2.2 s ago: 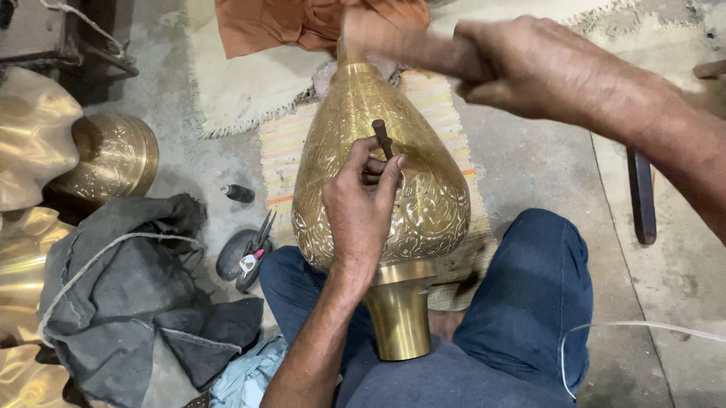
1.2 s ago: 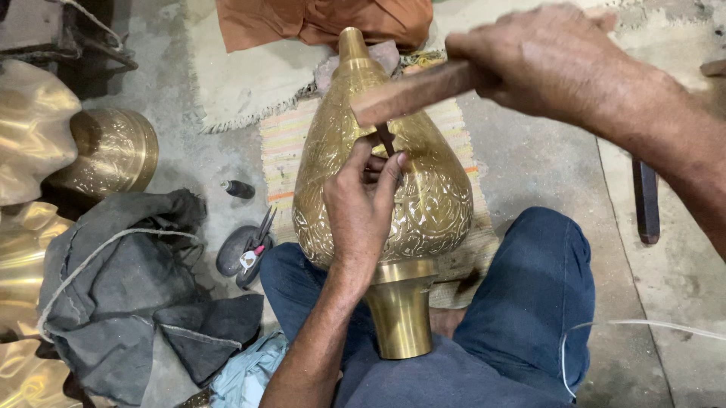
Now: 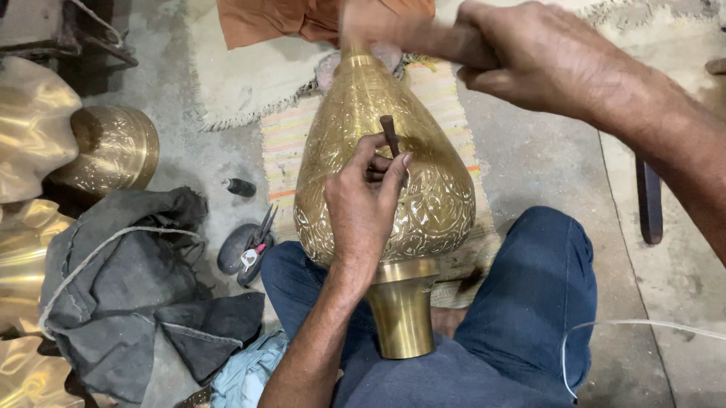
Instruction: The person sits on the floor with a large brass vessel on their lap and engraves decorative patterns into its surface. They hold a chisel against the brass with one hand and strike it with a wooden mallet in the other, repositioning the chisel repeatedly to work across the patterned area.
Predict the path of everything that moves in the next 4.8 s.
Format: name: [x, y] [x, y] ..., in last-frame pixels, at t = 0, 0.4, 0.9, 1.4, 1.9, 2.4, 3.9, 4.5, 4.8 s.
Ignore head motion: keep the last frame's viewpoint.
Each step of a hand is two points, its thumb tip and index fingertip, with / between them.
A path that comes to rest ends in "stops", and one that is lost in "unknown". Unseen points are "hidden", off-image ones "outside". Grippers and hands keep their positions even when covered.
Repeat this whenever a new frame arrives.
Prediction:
wooden mallet stick: [437, 40] [449, 78] [439, 60] [433, 70] [442, 81] [439, 68] [441, 39] [429, 79] [435, 43]
right hand: [474, 80]/[485, 55] [491, 74]/[490, 57] [476, 82]/[485, 54] [470, 84]/[469, 59] [485, 80]/[481, 59] [490, 80]/[482, 54] [474, 94]/[484, 56] [470, 91]/[467, 61] [484, 90]/[496, 70]

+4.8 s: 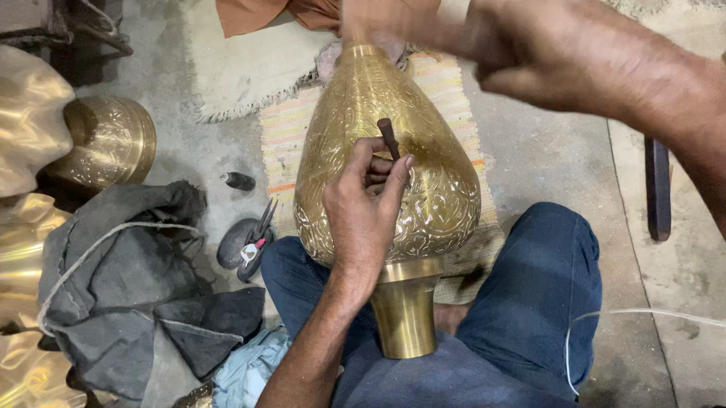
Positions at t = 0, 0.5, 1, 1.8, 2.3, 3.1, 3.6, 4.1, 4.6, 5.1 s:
wooden mallet stick: [440, 32] [461, 19] [441, 90] [438, 91] [430, 74] [429, 25] [431, 95] [420, 46] [482, 16] [422, 59]
left hand: [403, 163]/[390, 154] [401, 162]/[389, 147] [404, 161]/[392, 166] [401, 163]/[389, 154] [403, 161]/[390, 168] [397, 162]/[388, 148] [398, 164]/[387, 161] stops
right hand: [491, 82]/[504, 60] [483, 84]/[503, 39] [493, 91]/[480, 61] [479, 88]/[469, 64] [477, 81]/[467, 54] [475, 79]/[484, 49] [485, 88]/[475, 66] [469, 66]/[446, 13] [469, 32]/[479, 40] [485, 69]/[478, 39]

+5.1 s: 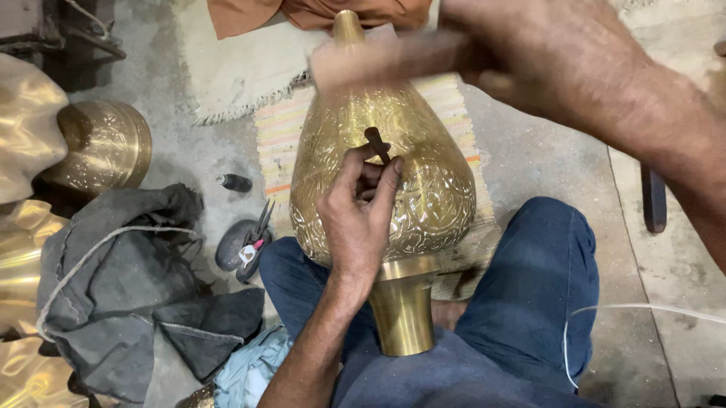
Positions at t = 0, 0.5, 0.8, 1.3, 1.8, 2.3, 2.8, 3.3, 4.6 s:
wooden mallet stick: [414, 57] [415, 36] [457, 24] [460, 21] [432, 33] [460, 28] [473, 28] [451, 54] [455, 70]
left hand: [393, 168]/[383, 159] [393, 165]/[383, 153] [393, 168]/[384, 155] [395, 165]/[386, 152] [396, 163]/[386, 147] [397, 162]/[387, 143] stops
right hand: [477, 65]/[469, 35] [463, 72]/[467, 50] [453, 83]/[463, 46] [452, 67]/[468, 31] [464, 83]/[477, 58] [472, 84]/[483, 54] [460, 84]/[467, 38] [481, 98]/[488, 75] [487, 89]/[491, 63]

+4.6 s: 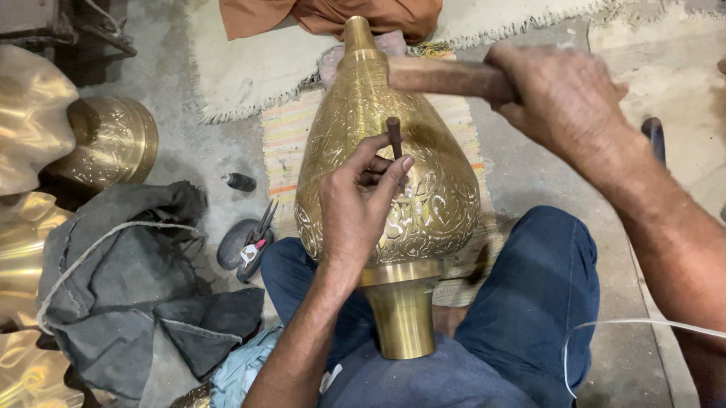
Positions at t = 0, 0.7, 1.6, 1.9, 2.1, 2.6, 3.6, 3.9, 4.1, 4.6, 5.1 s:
wooden mallet stick: [463, 78] [489, 32] [465, 48] [476, 42] [485, 43] [457, 70] [468, 48] [495, 44] [476, 47] [479, 48] [468, 55]
right hand: [494, 98]/[499, 73] [471, 78]/[492, 36] [489, 111]/[492, 83] [480, 94]/[489, 56] [476, 96]/[482, 49] [478, 109]/[479, 79] [480, 101]/[494, 75] [485, 89]/[497, 50] [476, 97]/[480, 54] [472, 99]/[473, 59] [463, 107]/[466, 55]

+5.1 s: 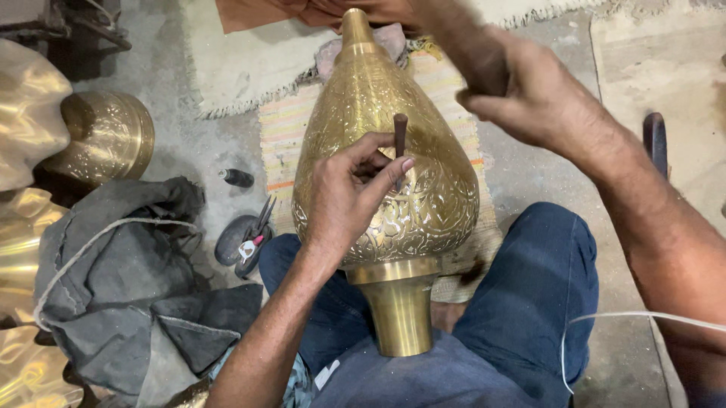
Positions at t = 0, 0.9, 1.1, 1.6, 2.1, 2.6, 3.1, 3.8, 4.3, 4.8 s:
wooden mallet stick: [468, 48] [462, 51] [449, 89] [461, 62] [475, 43] [480, 39] [481, 40] [461, 50] [459, 65] [446, 98]
right hand: [463, 101]/[466, 48] [466, 101]/[477, 72] [484, 106]/[483, 85] [475, 109]/[481, 90] [462, 95]/[460, 43] [471, 90]/[474, 60] [473, 94]/[474, 50] [455, 104]/[457, 52] [467, 113]/[460, 65] [487, 118]/[483, 91]

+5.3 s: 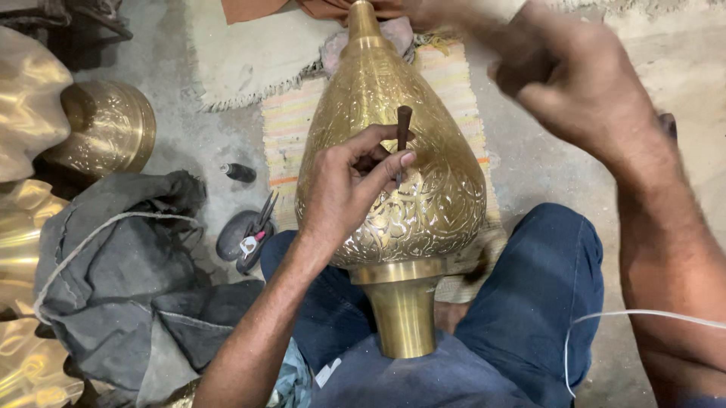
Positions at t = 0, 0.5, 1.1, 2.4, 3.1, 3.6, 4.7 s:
wooden mallet stick: [493, 32] [465, 100] [509, 56] [463, 126] [501, 32] [459, 77] [453, 80]
right hand: [501, 76]/[515, 70] [504, 129]/[502, 100] [486, 102]/[496, 57] [489, 141]/[485, 120] [482, 82]/[500, 51] [501, 93]/[500, 70] [492, 102]/[487, 74]

